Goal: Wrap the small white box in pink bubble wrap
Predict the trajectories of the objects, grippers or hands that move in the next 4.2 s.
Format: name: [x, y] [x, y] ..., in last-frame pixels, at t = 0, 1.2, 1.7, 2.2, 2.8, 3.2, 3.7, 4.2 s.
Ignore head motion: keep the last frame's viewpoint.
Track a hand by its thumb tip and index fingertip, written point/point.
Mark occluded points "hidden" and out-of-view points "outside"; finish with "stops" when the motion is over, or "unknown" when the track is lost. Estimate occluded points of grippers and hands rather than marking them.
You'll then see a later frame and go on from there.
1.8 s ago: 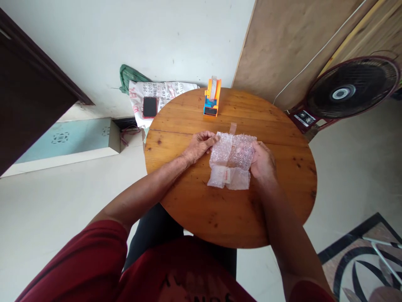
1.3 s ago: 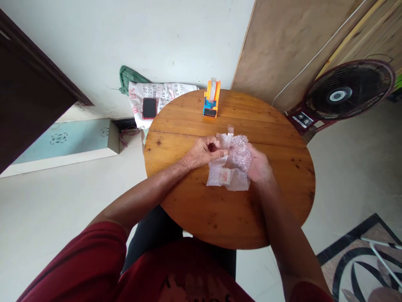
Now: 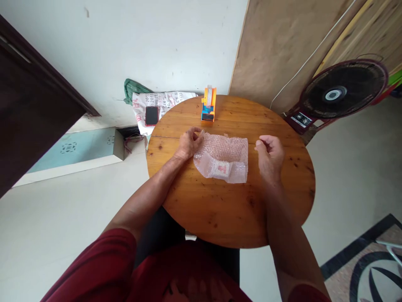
pink bubble wrap sheet: [222, 158] [224, 159] [218, 170] [218, 166] [218, 166] [214, 166] [216, 167] [217, 164]
small white box with red logo: [221, 169] [221, 169] [221, 169] [221, 169] [221, 169] [220, 171] [229, 169] [266, 169]
left hand: [203, 138]/[202, 133] [210, 164]/[211, 156] [201, 186]/[207, 162] [213, 188]/[219, 157] [218, 197]/[214, 157] [218, 191]/[214, 156] [220, 196]/[215, 161] [219, 195]/[219, 166]
right hand: [257, 142]/[258, 139] [231, 175]/[238, 184] [236, 160]/[234, 155] [238, 168]/[236, 161] [232, 172]/[234, 165] [227, 171]/[222, 158] [231, 174]/[228, 169] [264, 173]/[266, 161]

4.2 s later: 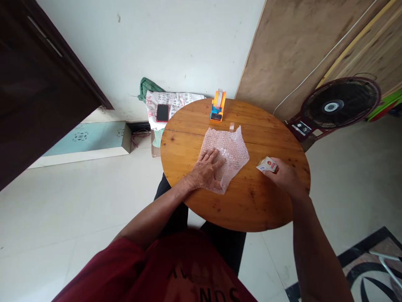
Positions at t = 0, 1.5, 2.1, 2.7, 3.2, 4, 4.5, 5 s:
left hand: [223, 187]/[224, 161] [224, 182]/[220, 159] [229, 177]/[229, 162] [230, 183]/[229, 161] [230, 183]/[229, 160] [228, 184]/[229, 162] [226, 179]/[228, 170] [225, 176]/[228, 160]
right hand: [265, 170]/[267, 159] [237, 173]/[231, 153] [234, 163]/[233, 153] [234, 171]/[232, 153] stops

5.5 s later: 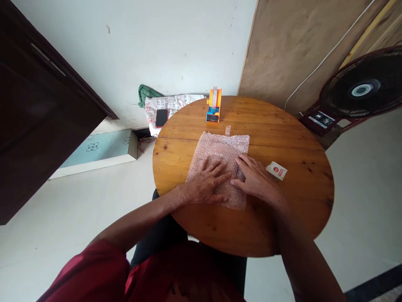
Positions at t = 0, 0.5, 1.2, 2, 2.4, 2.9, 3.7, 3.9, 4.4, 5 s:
small white box with red logo: [276, 171] [276, 171] [276, 171] [277, 171] [208, 176] [223, 166] [219, 171] stops
left hand: [227, 200]/[231, 175] [228, 205]/[234, 180] [227, 205]/[234, 184] [227, 205]/[233, 184] [226, 203]/[233, 184] [211, 186]/[215, 183] [209, 189]/[210, 182] [208, 187]/[209, 182] [207, 185]/[209, 182] [203, 184]/[208, 181]
right hand: [234, 179]/[234, 161] [240, 176]/[235, 160] [241, 172]/[235, 161] [270, 175]/[276, 170] [210, 177]/[205, 167] [221, 168]/[220, 161] [222, 178]/[221, 171] stops

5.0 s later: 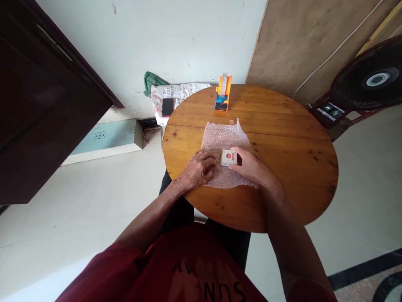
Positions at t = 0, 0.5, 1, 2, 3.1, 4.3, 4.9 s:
pink bubble wrap sheet: [226, 156] [224, 156] [227, 156] [227, 153] [224, 156] [226, 147] [227, 151]
left hand: [211, 170]/[216, 167] [213, 179]/[215, 171] [219, 184]/[220, 183] [223, 172]/[222, 173] [213, 181]/[218, 181] [226, 156]/[225, 156] [228, 159]/[222, 160]
right hand: [231, 165]/[230, 159] [233, 173]/[231, 148] [235, 168]/[232, 148] [236, 163]/[230, 150] [230, 163]/[224, 154] [238, 157]/[238, 157] [237, 158]/[239, 160]

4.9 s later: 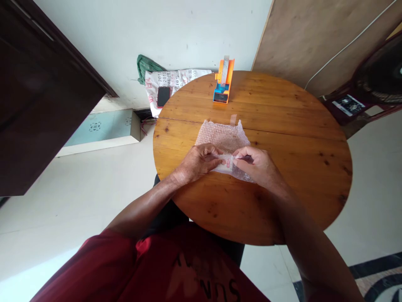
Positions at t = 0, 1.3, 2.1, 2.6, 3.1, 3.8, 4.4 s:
pink bubble wrap sheet: [224, 151] [221, 150] [215, 149] [214, 149] [218, 148] [223, 147] [227, 148]
left hand: [224, 161]/[217, 161] [219, 161]/[221, 155] [199, 153]/[195, 146] [210, 159]/[197, 155] [210, 163]/[206, 163] [218, 157]/[218, 157] [223, 158]/[226, 162]
right hand: [235, 160]/[237, 162] [238, 159]/[229, 162] [226, 163]/[224, 164] stops

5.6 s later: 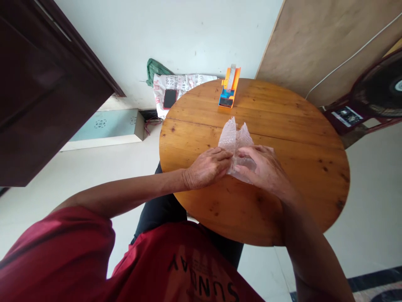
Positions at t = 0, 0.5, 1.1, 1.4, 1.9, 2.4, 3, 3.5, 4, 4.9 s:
pink bubble wrap sheet: [236, 150] [237, 153] [237, 153] [236, 151] [236, 150] [232, 148] stops
left hand: [229, 167]/[231, 166] [230, 167]/[228, 169] [230, 166]/[227, 167] [232, 166]/[227, 168] [231, 168]/[227, 169] [232, 167]/[230, 168] [228, 169]/[232, 166] [231, 167]/[230, 154] [231, 163]/[232, 155] [229, 166]/[230, 164]
right hand: [238, 166]/[238, 156] [248, 164]/[249, 162] [244, 165]/[249, 173] [241, 165]/[249, 171] [240, 161]/[245, 164] [235, 157]/[242, 143] [236, 159]/[238, 145] [239, 168]/[234, 146] [238, 166]/[231, 143] [240, 137]/[245, 144]

